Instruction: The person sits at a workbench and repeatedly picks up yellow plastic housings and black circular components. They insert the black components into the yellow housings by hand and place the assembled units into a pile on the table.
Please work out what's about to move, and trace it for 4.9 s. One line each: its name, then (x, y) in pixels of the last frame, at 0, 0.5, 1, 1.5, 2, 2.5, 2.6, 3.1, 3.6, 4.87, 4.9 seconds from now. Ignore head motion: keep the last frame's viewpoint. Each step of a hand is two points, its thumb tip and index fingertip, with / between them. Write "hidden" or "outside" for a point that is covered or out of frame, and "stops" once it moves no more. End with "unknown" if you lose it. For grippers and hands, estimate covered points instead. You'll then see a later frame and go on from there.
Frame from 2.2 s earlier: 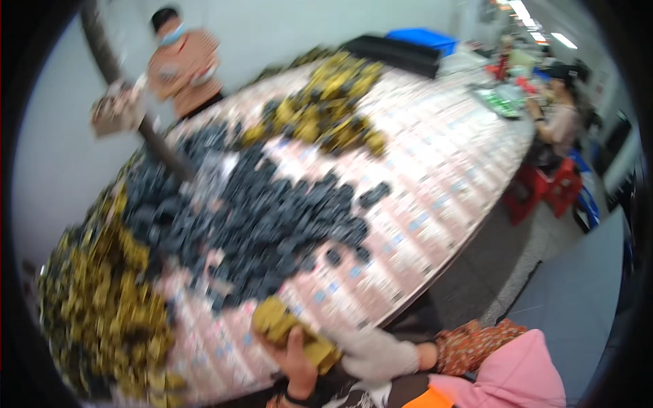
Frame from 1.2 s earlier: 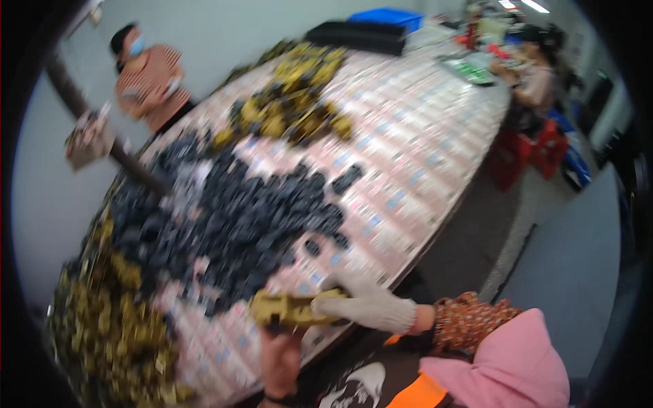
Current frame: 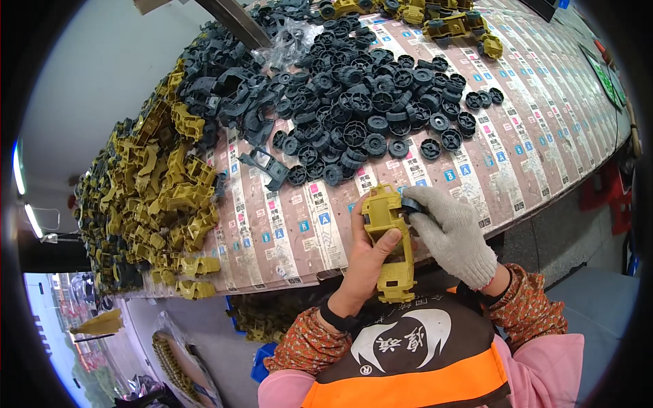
yellow plastic housing: (391, 243) (395, 244) (395, 245) (361, 231) (355, 227) (364, 222) (369, 213) (406, 30) hidden hidden hidden
black plastic wheel: (412, 206) (411, 211) (408, 209) (358, 195) (348, 188) hidden hidden hidden hidden hidden hidden
black plastic wheel: (431, 149) (431, 149) (431, 149) (418, 181) (397, 245) hidden hidden hidden hidden hidden hidden
left hand: (398, 232)/(376, 197) (411, 239)/(373, 198) (408, 235)/(376, 194) (350, 210)/(349, 199) (347, 207)/(327, 192) (371, 209)/(318, 192) (371, 204)/(325, 183) (293, 220)/(285, 203) (214, 252)/(204, 244) (227, 215)/(214, 217) (226, 216)/(214, 217)
right hand: (417, 215)/(411, 192) (419, 230)/(414, 198) (431, 181)/(429, 169) (425, 183)/(422, 172) (406, 253)/(395, 232) (398, 278)/(399, 230) (389, 269)/(397, 212) (424, 46)/(426, 60) (425, 22)/(424, 16) (433, 208)/(422, 194) (436, 202)/(426, 189)

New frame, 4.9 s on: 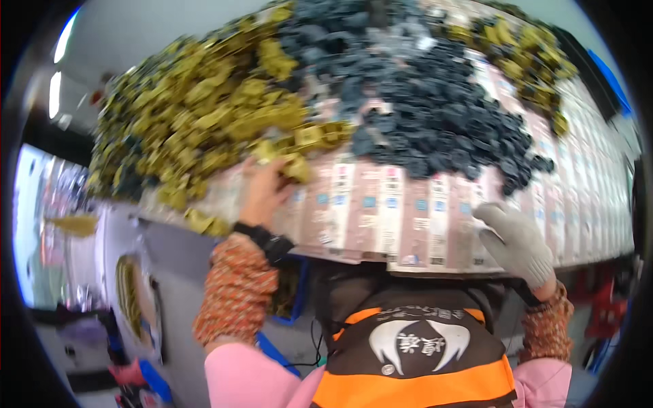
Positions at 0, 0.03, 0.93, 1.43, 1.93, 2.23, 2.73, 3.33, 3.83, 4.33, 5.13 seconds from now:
yellow plastic housing: (283, 161) (279, 163) (362, 207) (422, 241) (428, 248) (421, 240) (404, 224) (407, 219) (419, 226) (440, 258) hidden
black plastic wheel: hidden hidden (481, 212) (456, 209) (454, 228) (438, 212) (411, 187) (411, 181) hidden hidden hidden
black plastic wheel: (478, 172) (478, 172) (478, 172) (478, 172) (478, 172) (477, 171) (468, 203) (441, 246) hidden hidden hidden
left hand: (281, 160)/(260, 157) (278, 161)/(261, 157) (344, 193)/(372, 188) (429, 239)/(411, 205) (435, 251)/(425, 213) (432, 239)/(420, 205) (406, 206)/(405, 201) (414, 206)/(402, 193) (438, 237)/(399, 192) (446, 258)/(437, 203) (366, 205)/(371, 191)
right hand: (490, 231)/(485, 216) (492, 228)/(488, 214) (480, 220)/(481, 205) (456, 221)/(459, 198) (456, 241)/(452, 220) (481, 187)/(479, 179) (470, 214)/(468, 193) (454, 254)/(439, 231) (446, 275)/(439, 245) (466, 250)/(467, 214) (422, 179)/(418, 171)

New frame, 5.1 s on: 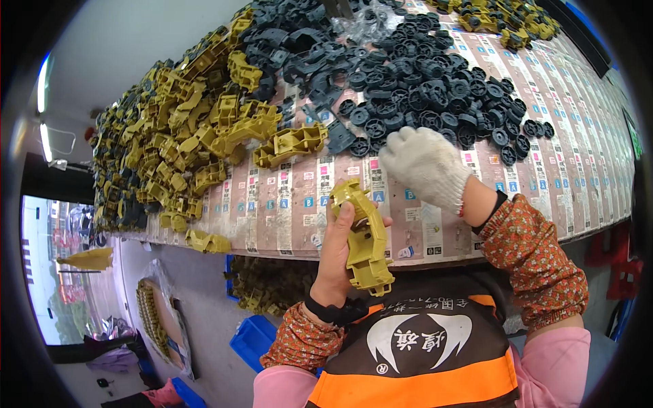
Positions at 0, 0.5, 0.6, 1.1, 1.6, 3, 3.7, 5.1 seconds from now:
yellow plastic housing: (363, 238) (391, 239) (394, 239) (399, 238) hidden (388, 229) (378, 221) (445, 45)
black plastic wheel: hidden (410, 193) (412, 194) (418, 196) (413, 194) (391, 187) (372, 173) hidden
black plastic wheel: hidden hidden hidden hidden hidden (446, 120) (417, 235) hidden
left hand: (346, 205)/(353, 188) (388, 214)/(371, 180) (393, 216)/(373, 182) (404, 221)/(377, 181) unknown
right hand: (404, 167)/(398, 159) (418, 195)/(415, 186) (420, 197)/(417, 188) (422, 198)/(420, 190) (421, 197)/(418, 190) (448, 145)/(442, 131) (429, 241)/(410, 224) (467, 60)/(465, 67)

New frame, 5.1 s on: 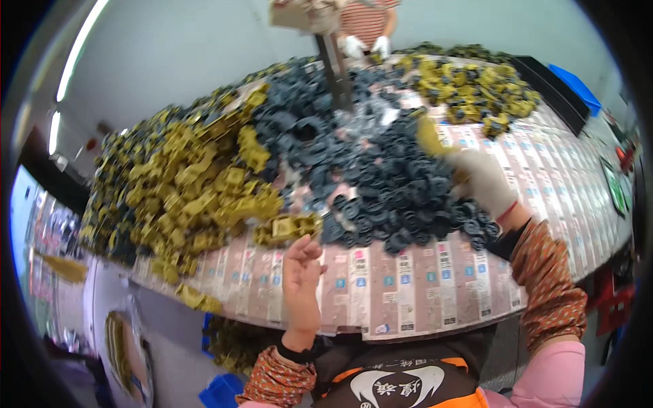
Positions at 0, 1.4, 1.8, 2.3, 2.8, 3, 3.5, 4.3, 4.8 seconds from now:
yellow plastic housing: hidden (295, 283) (364, 294) (391, 299) (415, 308) (418, 311) (425, 318) (400, 301) (391, 291)
black plastic wheel: hidden hidden hidden (471, 228) (437, 280) (440, 283) (429, 278) (411, 270) (394, 256)
black plastic wheel: hidden hidden hidden hidden hidden hidden hidden (498, 230) (430, 306)
left hand: (317, 259)/(304, 235) (272, 275)/(297, 257) (345, 276)/(365, 265) (379, 279)/(401, 285) (420, 298)/(405, 268) (428, 305)/(408, 269) (434, 323)/(421, 276) (401, 281)/(398, 267) (389, 272)/(383, 259)
right hand: (456, 163)/(453, 167) (492, 239)/(492, 235) (474, 231)/(477, 215) (470, 237)/(471, 221) (445, 289)/(438, 269) (447, 291)/(441, 271) (437, 323)/(447, 287) (497, 232)/(504, 223) (431, 314)/(431, 295)

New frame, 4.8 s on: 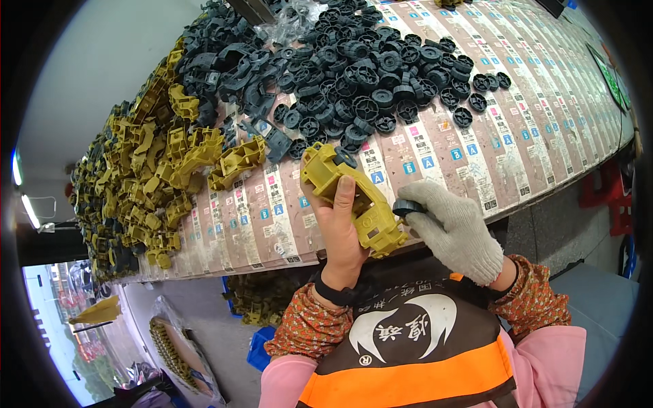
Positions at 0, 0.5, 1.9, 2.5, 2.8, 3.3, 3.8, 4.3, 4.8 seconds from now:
yellow plastic housing: hidden hidden (371, 208) (395, 213) (404, 212) (413, 206) (439, 179) (399, 156) (390, 168)
black plastic wheel: (462, 117) (462, 117) (462, 118) (416, 162) (427, 168) hidden hidden hidden (393, 140)
left hand: (342, 178)/(334, 164) (369, 187)/(306, 158) (356, 179)/(370, 170) (405, 196)/(373, 157) (421, 202)/(381, 153) (418, 204)/(391, 153) (446, 207)/(434, 158) (413, 161)/(381, 133) (398, 167)/(376, 136)
right hand: (412, 218)/(406, 194) (417, 241)/(405, 213) (465, 119)/(471, 115) (422, 171)/(417, 151) (429, 178)/(424, 156) (435, 198)/(432, 171) (451, 197)/(453, 187) (486, 83)/(489, 68) (445, 128)/(444, 112)

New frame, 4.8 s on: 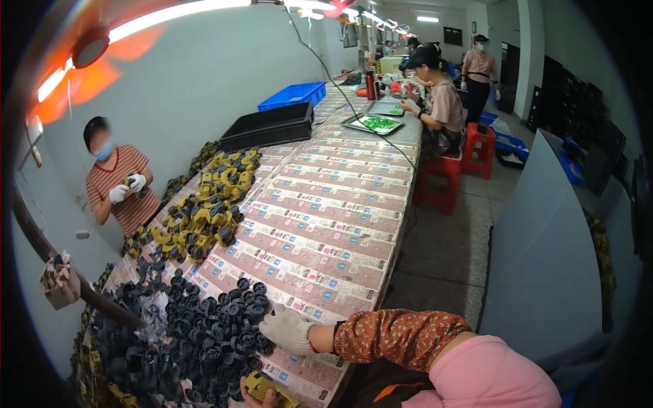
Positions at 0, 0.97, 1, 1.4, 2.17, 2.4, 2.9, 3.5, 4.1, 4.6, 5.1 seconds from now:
yellow plastic housing: (269, 391) outside outside outside outside outside (179, 274) hidden hidden hidden hidden
black plastic wheel: (255, 377) (253, 400) (253, 400) (237, 405) hidden hidden hidden hidden hidden hidden hidden
black plastic wheel: hidden (277, 328) (278, 326) outside hidden hidden hidden hidden hidden hidden hidden
black plastic wheel: hidden hidden hidden hidden hidden hidden hidden hidden hidden (211, 370) outside
left hand: (270, 390)/(249, 378) outside/(258, 407) outside/(259, 407) outside outside outside outside outside outside outside outside
right hand: (284, 337)/(275, 328) (280, 327)/(277, 320) (280, 327)/(279, 320) outside/(279, 405) outside outside (189, 294)/(201, 286) (172, 299)/(169, 295) (191, 320)/(185, 318) (216, 370)/(202, 365) outside

